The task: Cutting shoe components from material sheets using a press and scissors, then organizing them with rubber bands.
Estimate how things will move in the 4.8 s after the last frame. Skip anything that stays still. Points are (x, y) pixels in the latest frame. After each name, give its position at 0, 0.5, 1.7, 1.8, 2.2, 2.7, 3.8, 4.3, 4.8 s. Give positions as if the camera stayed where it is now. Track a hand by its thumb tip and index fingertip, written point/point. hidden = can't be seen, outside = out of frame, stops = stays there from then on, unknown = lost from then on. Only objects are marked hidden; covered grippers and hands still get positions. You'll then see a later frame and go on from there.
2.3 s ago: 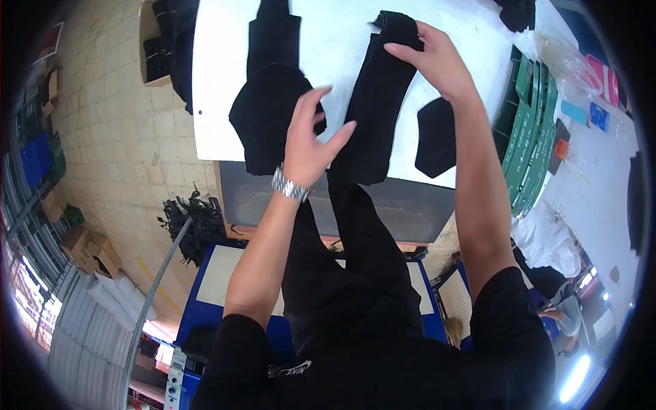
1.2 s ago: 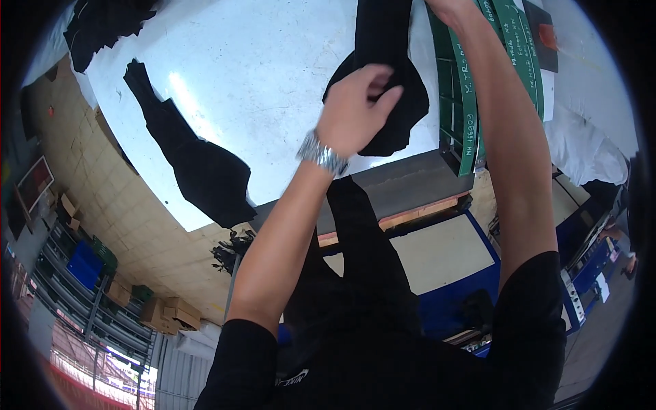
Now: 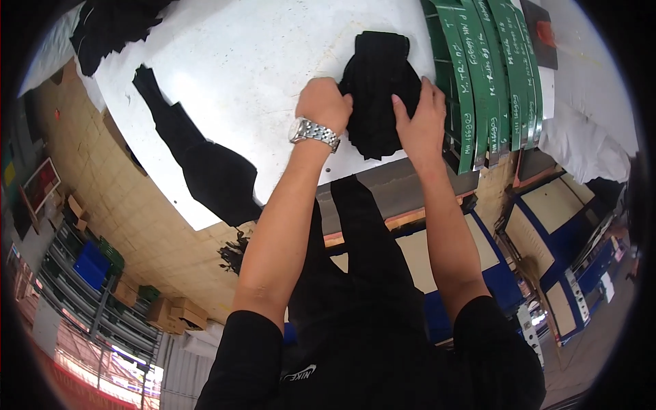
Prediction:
stack of long black fabric pieces: (379, 92) (287, 124) (273, 123) (273, 121) (278, 120) (288, 116) (292, 117) (287, 117) (276, 126)
left hand: (345, 97)/(330, 90) (264, 142)/(254, 140) (278, 144)/(276, 141) (280, 143)/(277, 138) (280, 135)/(273, 130) (303, 124)/(275, 129) (310, 121)/(279, 119) (306, 119)/(275, 120) (294, 129)/(267, 131)
right hand: (396, 96)/(421, 78) (333, 101)/(344, 99) (294, 148)/(274, 130) (296, 151)/(277, 130) (298, 151)/(294, 120) (308, 141)/(319, 102) (314, 136)/(317, 125) unknown

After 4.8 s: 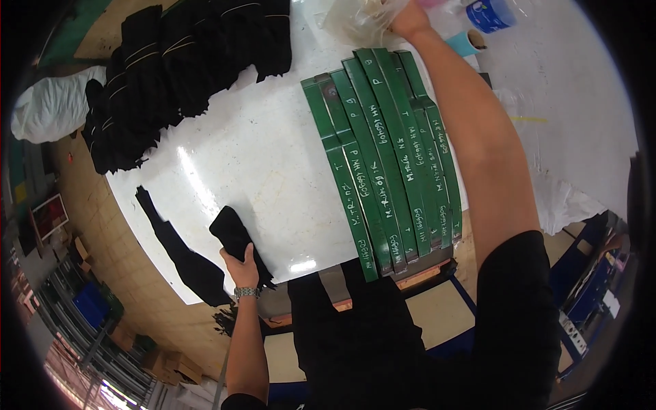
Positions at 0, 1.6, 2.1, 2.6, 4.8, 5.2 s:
stack of long black fabric pieces: (237, 240) (238, 240) (239, 239) (238, 239) (225, 225) (294, 250)
clear plastic bag of rubber bands: (361, 18) (378, 27) stops
small bunch of yellow rubber bands: hidden hidden hidden (318, 166) (293, 196) (293, 196)
yellow rubber band: hidden hidden hidden hidden (281, 216) (311, 259)
left hand: (249, 243)/(231, 243) (252, 241)/(231, 240) (252, 239)/(232, 238) (254, 240)/(236, 241) (257, 228)/(252, 210) (288, 257)/(288, 231)

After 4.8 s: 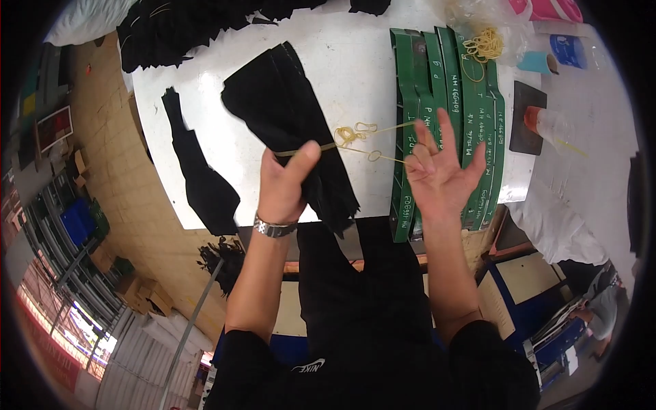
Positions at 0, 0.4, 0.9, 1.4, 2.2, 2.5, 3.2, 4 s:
stack of long black fabric pieces: (292, 133) (349, 185) (312, 106) outside outside stops
stack of long black fabric pieces: (189, 152) (189, 152) (189, 152) (189, 152) (189, 152) (189, 152) (208, 175) (221, 165)
stack of rounded black fabric pieces: (213, 201) (213, 201) (213, 201) (219, 200) (243, 212) (269, 175) (266, 170) (266, 170)
yellow rubber band: (343, 147) (383, 193) (314, 112) hidden hidden hidden hidden hidden
left hand: (317, 150)/(312, 132) (328, 194)/(338, 167) (312, 129)/(305, 101) (208, 190)/(195, 181) (218, 213)/(211, 209) (224, 195)/(218, 186) (242, 212)/(224, 208) (251, 211)/(254, 195)
right hand: (489, 145)/(440, 108) (404, 201)/(381, 120) (304, 165)/(338, 93) outside (229, 211)/(233, 202) (256, 161)/(256, 144) (197, 139)/(203, 112) (218, 98)/(236, 65)

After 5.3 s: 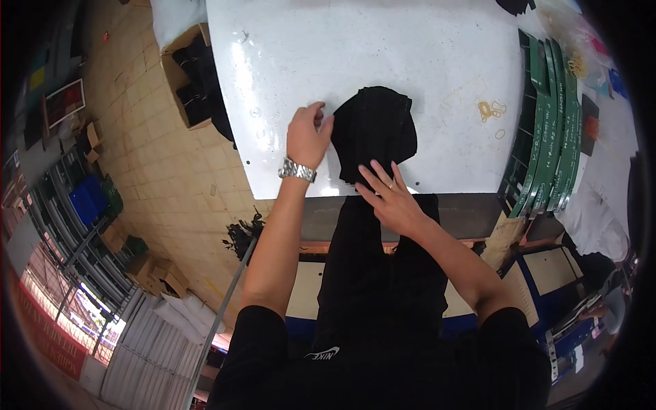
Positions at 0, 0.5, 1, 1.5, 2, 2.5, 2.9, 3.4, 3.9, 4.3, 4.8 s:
stack of long black fabric pieces: (373, 135) (374, 137) (361, 135) (340, 127) (344, 122) (351, 126) (355, 122) (358, 126) (362, 124) (359, 119) (367, 112)
stack of rounded black fabric pieces: (395, 133) (387, 131) (380, 129) (360, 127) (360, 123) (365, 125) (363, 124) (361, 128) (362, 125) (355, 123) (355, 116)
left hand: (331, 116)/(323, 104) (354, 126)/(340, 125) (357, 140)/(349, 146) (358, 140)/(356, 141) (372, 130)/(368, 135) (363, 134)/(349, 125) (369, 127)/(351, 127) (350, 139)/(350, 131) (367, 129)/(349, 123) (366, 121)/(337, 119) (372, 114)/(351, 116)
right hand: (379, 202)/(361, 187) (414, 142)/(424, 135) (404, 125)/(409, 113) (366, 140)/(362, 131) (379, 134)/(370, 120) (377, 133)/(372, 115) (381, 129)/(381, 107) (370, 121)/(378, 107) (372, 125)/(385, 118) (371, 129)/(383, 120) (380, 138)/(380, 122)

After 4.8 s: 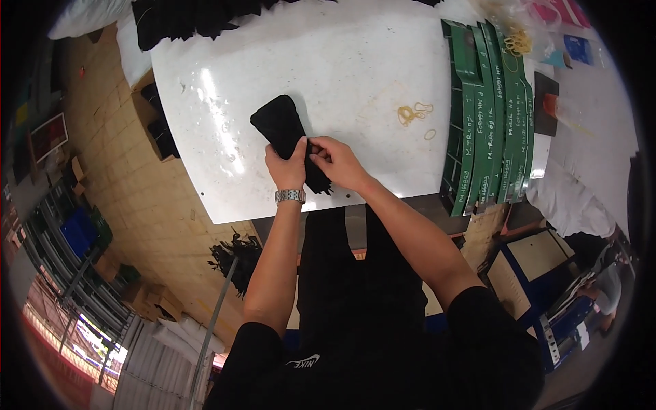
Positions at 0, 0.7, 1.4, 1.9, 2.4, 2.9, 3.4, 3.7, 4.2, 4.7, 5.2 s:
stack of long black fabric pieces: (288, 138) (297, 153) (320, 184) (242, 234) (185, 277) (180, 254) (194, 320) (230, 259) (229, 221) (275, 119) hidden
stack of rounded black fabric pieces: (288, 140) (297, 155) (321, 186) (242, 234) (185, 277) (180, 254) (194, 320) (230, 259) (229, 221) (275, 119) hidden
yellow rubber band: (429, 134) (433, 135) hidden hidden hidden (172, 322) (197, 342) (203, 306) (217, 245) (247, 113) hidden
left hand: (302, 136)/(287, 140) (310, 158)/(300, 144) (328, 197)/(327, 175) (246, 261)/(236, 222) (203, 289)/(182, 265) (186, 262)/(175, 243) (216, 323)/(169, 311) (233, 270)/(219, 259) (242, 237)/(231, 213) (237, 204)/(260, 180) (256, 259)/(260, 252)
right hand: (312, 157)/(311, 142) (433, 137)/(439, 125) (448, 101)/(447, 97) (267, 224)/(245, 209) (105, 301)/(108, 239) (134, 324)/(120, 303) outside/(74, 296) (219, 372)/(133, 293) (239, 329)/(195, 302) (279, 135)/(288, 108) (333, 52)/(351, 32)

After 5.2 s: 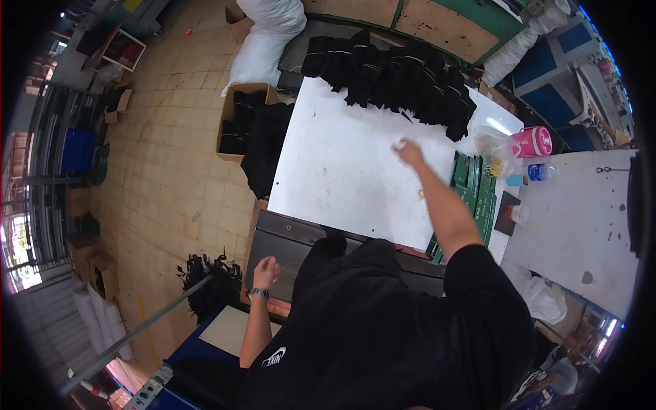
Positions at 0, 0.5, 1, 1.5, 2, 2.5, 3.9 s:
cutting board with black material sheet: outside outside outside outside outside outside (305, 403)
left hand: (274, 257)/(275, 257) (315, 322)/(314, 321) (358, 349)/(356, 347) outside outside (364, 403)/(369, 409) (394, 374)/(396, 384)
right hand: (389, 148)/(401, 141) (384, 239)/(387, 232) (364, 231)/(364, 222) (280, 338)/(274, 334) (313, 384)/(306, 382) (280, 393)/(275, 392) (238, 406)/(231, 404)

